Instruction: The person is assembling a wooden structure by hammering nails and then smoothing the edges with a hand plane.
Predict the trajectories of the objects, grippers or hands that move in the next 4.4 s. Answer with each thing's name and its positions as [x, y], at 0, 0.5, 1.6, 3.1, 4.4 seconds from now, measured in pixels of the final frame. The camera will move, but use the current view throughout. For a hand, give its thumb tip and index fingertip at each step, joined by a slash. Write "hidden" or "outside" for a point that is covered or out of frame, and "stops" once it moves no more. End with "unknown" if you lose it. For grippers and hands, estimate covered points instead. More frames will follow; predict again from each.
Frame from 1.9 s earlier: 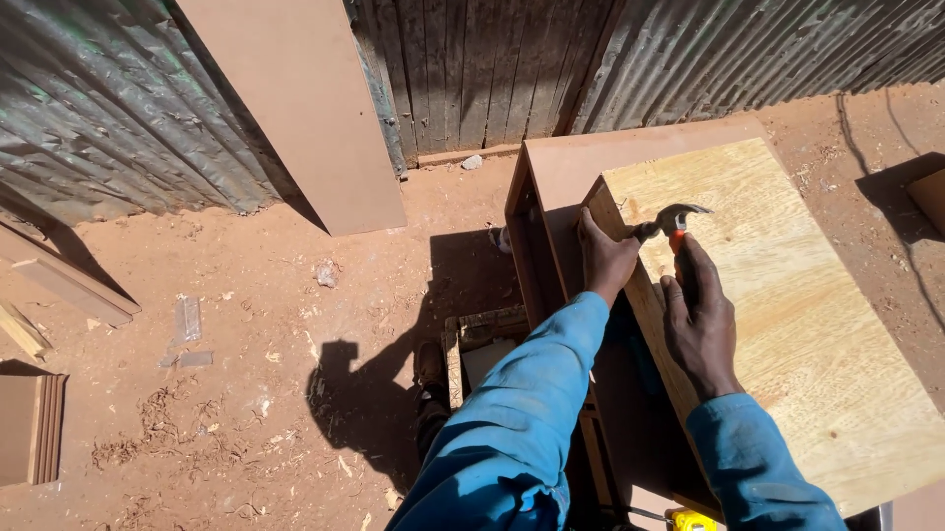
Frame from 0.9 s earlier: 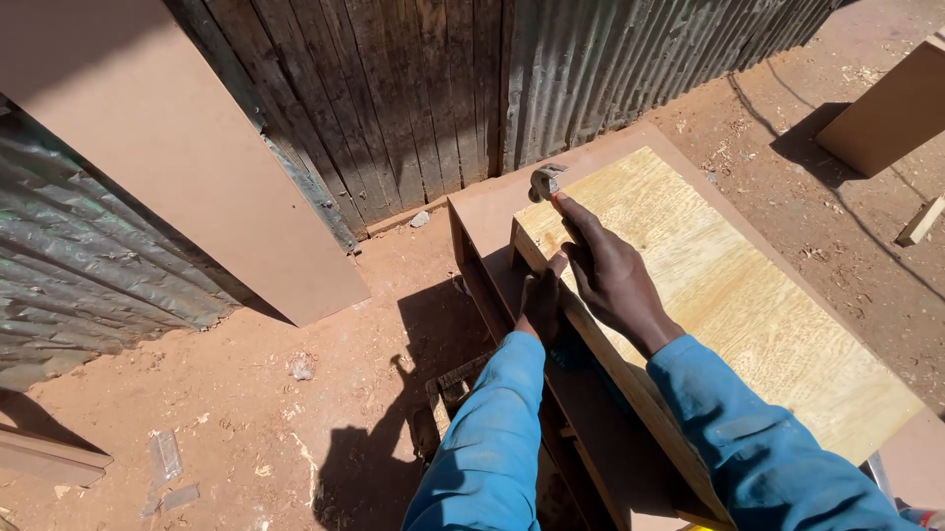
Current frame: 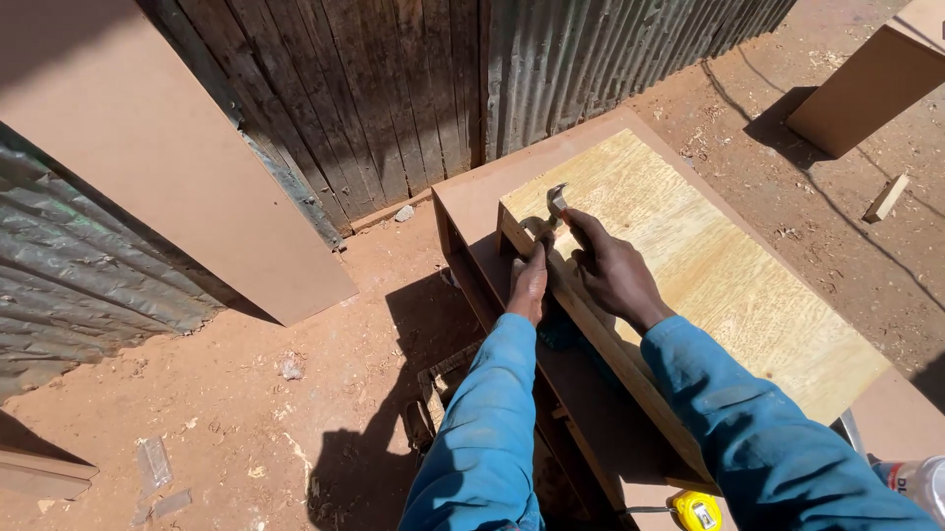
claw hammer with orange and black handle: [570, 221] [712, 330] [703, 320] stops
small steel nail: hidden hidden hidden outside [706, 386]
left hand: [547, 234]/[522, 254] [553, 234]/[522, 257] [655, 349]/[612, 355] [598, 360]/[591, 371] [705, 388]/[702, 378]
right hand: [580, 260]/[569, 215] [705, 347]/[710, 330] [769, 395]/[768, 370] outside [717, 383]/[705, 389]

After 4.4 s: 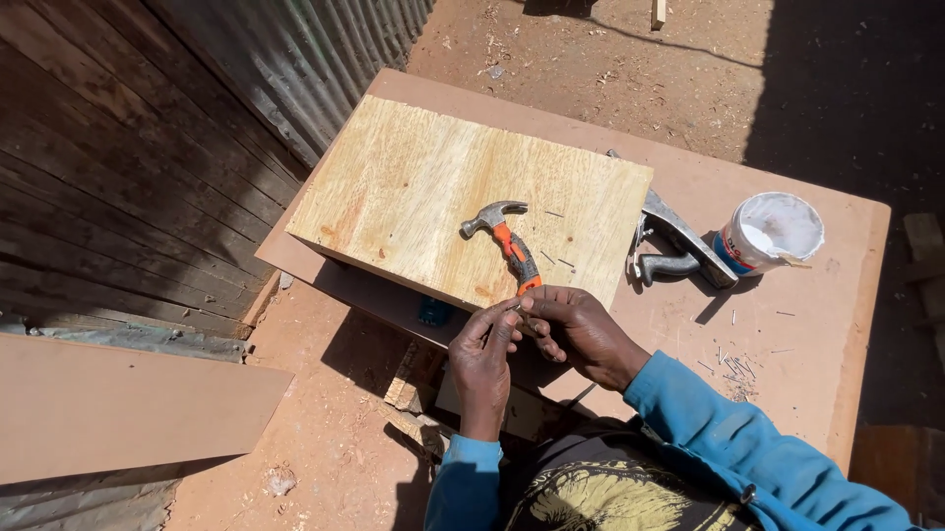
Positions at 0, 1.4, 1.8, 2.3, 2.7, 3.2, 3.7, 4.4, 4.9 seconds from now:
claw hammer with orange and black handle: [505, 239] [730, 244] [714, 152] [642, 130] [646, 135] [664, 90] [630, 160] [647, 121] [638, 131]
small steel nail: [517, 307] [607, 158] [606, 160] [607, 158] [608, 160] hidden hidden hidden hidden
left hand: [513, 311]/[514, 299] [605, 155]/[613, 157] [603, 157]/[610, 159] [599, 155]/[610, 163] [599, 158]/[612, 159] [630, 170]/[612, 135] [620, 177]/[609, 141] [604, 160]/[601, 125] [561, 178]/[568, 173]
right hand: [521, 300]/[519, 308] [726, 284]/[735, 256] [713, 187]/[734, 143] [644, 161]/[652, 116] [650, 168]/[652, 125] [662, 137]/[671, 81] [640, 204]/[638, 158] [638, 163]/[653, 126] [637, 159]/[652, 131]

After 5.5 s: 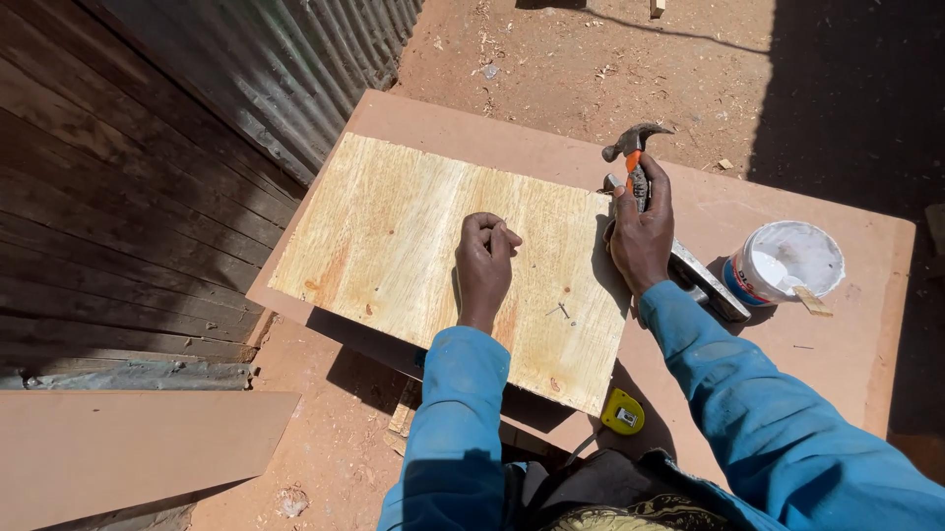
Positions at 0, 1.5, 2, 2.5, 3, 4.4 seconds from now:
claw hammer with orange and black handle: [635, 164] [581, 144] [582, 141] [558, 173] [580, 135] [591, 164]
small steel nail: [502, 227] [548, 179] [548, 182] hidden hidden hidden
small steel nail: [552, 310] hidden hidden hidden hidden [559, 292]
left hand: [501, 227]/[503, 226] [543, 181]/[552, 179] [544, 182]/[553, 183] [560, 201]/[536, 159] [567, 201]/[540, 159] [559, 292]/[559, 285]
right hand: [623, 189]/[644, 157] [582, 193]/[594, 147] [581, 191]/[591, 138] [570, 210]/[560, 168] [582, 181]/[587, 125] [587, 190]/[592, 158]

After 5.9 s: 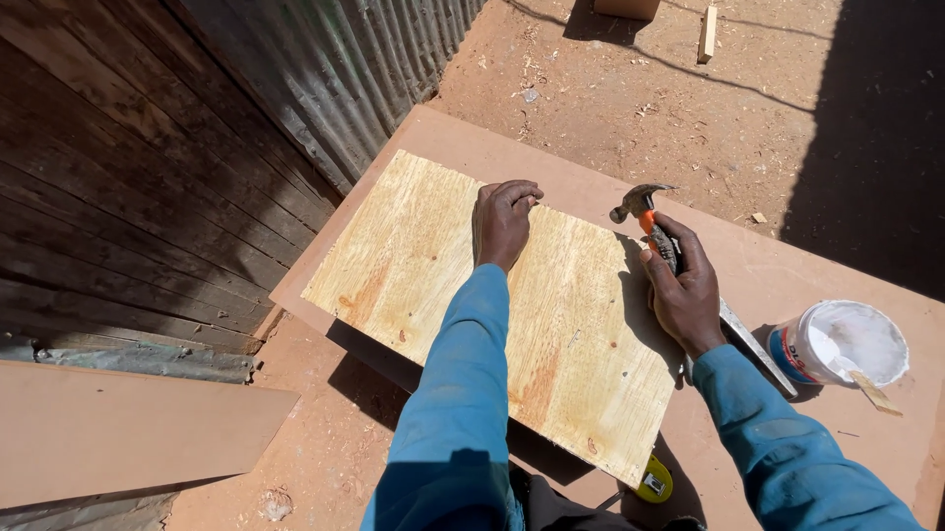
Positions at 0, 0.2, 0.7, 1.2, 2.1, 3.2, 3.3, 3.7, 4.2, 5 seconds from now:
claw hammer with orange and black handle: [650, 224] [636, 221] [582, 164] [585, 170] [564, 172] [603, 196] [600, 194] [603, 197] [599, 197] [546, 158]
small steel nail: [594, 374] [594, 374] [594, 374] [594, 374] [594, 374] [594, 374] [579, 356] [533, 301] [475, 192] [483, 185]
left hand: [530, 200]/[541, 200] [529, 204]/[542, 204] [529, 202]/[539, 204] [528, 203]/[539, 206] [522, 203]/[537, 189] [573, 302]/[554, 289] [583, 342]/[560, 328] [549, 301]/[545, 301] [472, 195]/[481, 194] [480, 188]/[491, 189]
right hand: [646, 252]/[658, 214] [637, 252]/[646, 212] [584, 212]/[593, 162] [580, 215]/[590, 167] [567, 222]/[561, 168] [600, 225]/[609, 189] [597, 224]/[604, 193] [598, 225]/[608, 186] [595, 227]/[606, 188] [551, 202]/[555, 155]

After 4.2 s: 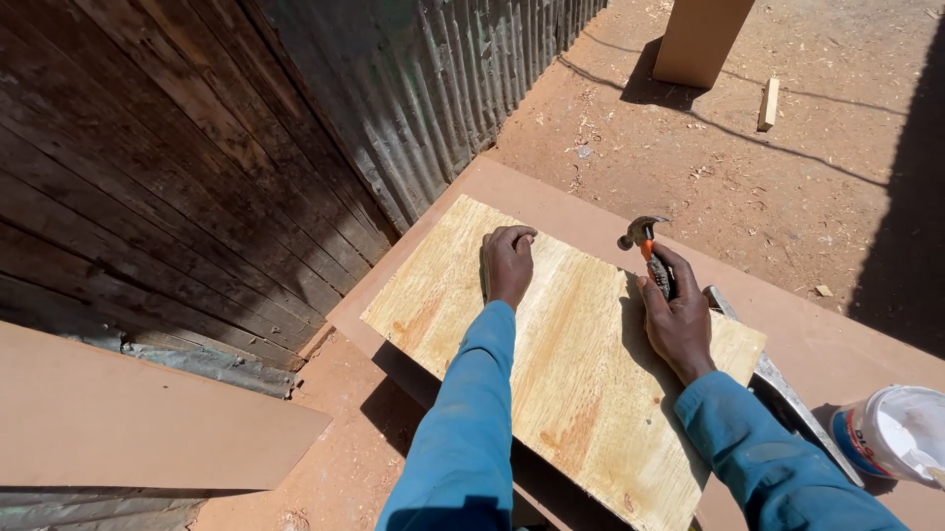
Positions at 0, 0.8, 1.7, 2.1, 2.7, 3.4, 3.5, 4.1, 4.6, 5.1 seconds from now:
claw hammer with orange and black handle: [650, 252] [601, 212] [577, 191] [546, 237] [557, 236] [620, 312] [622, 313] [633, 343] stops
small steel nail: hidden hidden hidden hidden hidden hidden hidden outside [806, 487] [569, 335]
left hand: [525, 240]/[533, 239] [532, 234]/[543, 236] [532, 224]/[536, 219] [528, 238]/[537, 226] [519, 239]/[535, 223] [530, 244]/[551, 223] [542, 251]/[540, 228] [535, 267]/[546, 257] [549, 314]/[558, 302] [568, 353]/[572, 323]
right hand: [644, 280]/[657, 244] [603, 252]/[610, 209] [579, 234]/[579, 190] [564, 267]/[544, 232] [570, 270]/[553, 233] [641, 349]/[644, 316] [639, 349]/[644, 314] [857, 529]/outside [802, 485]/[808, 517] [575, 343]/[576, 337]

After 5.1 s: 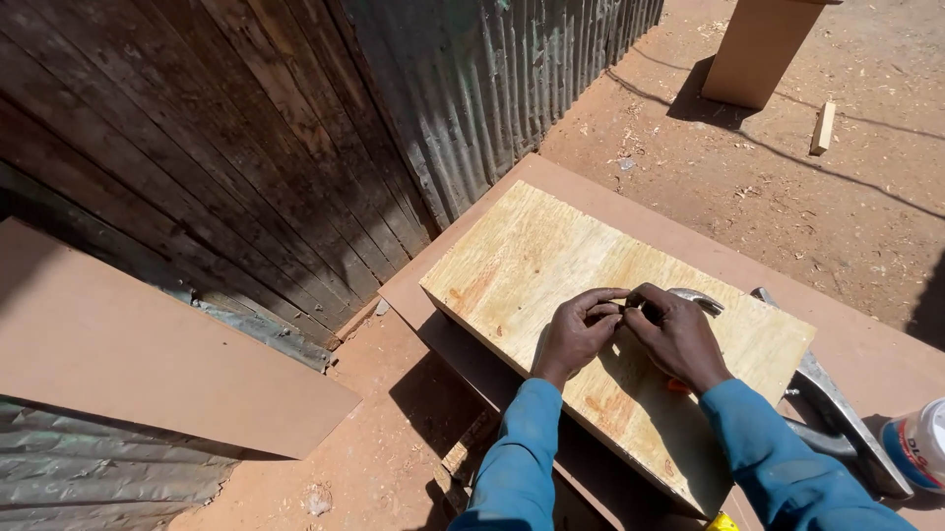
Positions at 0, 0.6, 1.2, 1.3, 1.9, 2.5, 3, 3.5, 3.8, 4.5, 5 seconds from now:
claw hammer with orange and black handle: [676, 317] [682, 332] [661, 269] [647, 222] [576, 183] [573, 193] [568, 197] [630, 309] [626, 325] stops
small steel nail: [623, 305] [546, 215] [554, 196] [553, 197] [553, 197] hidden hidden hidden hidden hidden hidden
left hand: [622, 321]/[627, 294] [546, 216]/[551, 214] [549, 195]/[560, 197] [549, 200]/[557, 199] [546, 198]/[556, 195] [531, 198]/[536, 182] [531, 198]/[538, 183] [539, 195]/[547, 180] [554, 227]/[559, 212] [578, 345]/[578, 325] [573, 347]/[581, 323]
right hand: [628, 313]/[629, 310] [672, 357]/[709, 345] [652, 277]/[649, 282] [640, 243]/[651, 212] [580, 204]/[575, 173] [578, 216]/[567, 187] [585, 222]/[567, 194] [618, 329]/[633, 293] [824, 434]/[804, 417] outside [861, 523]/outside

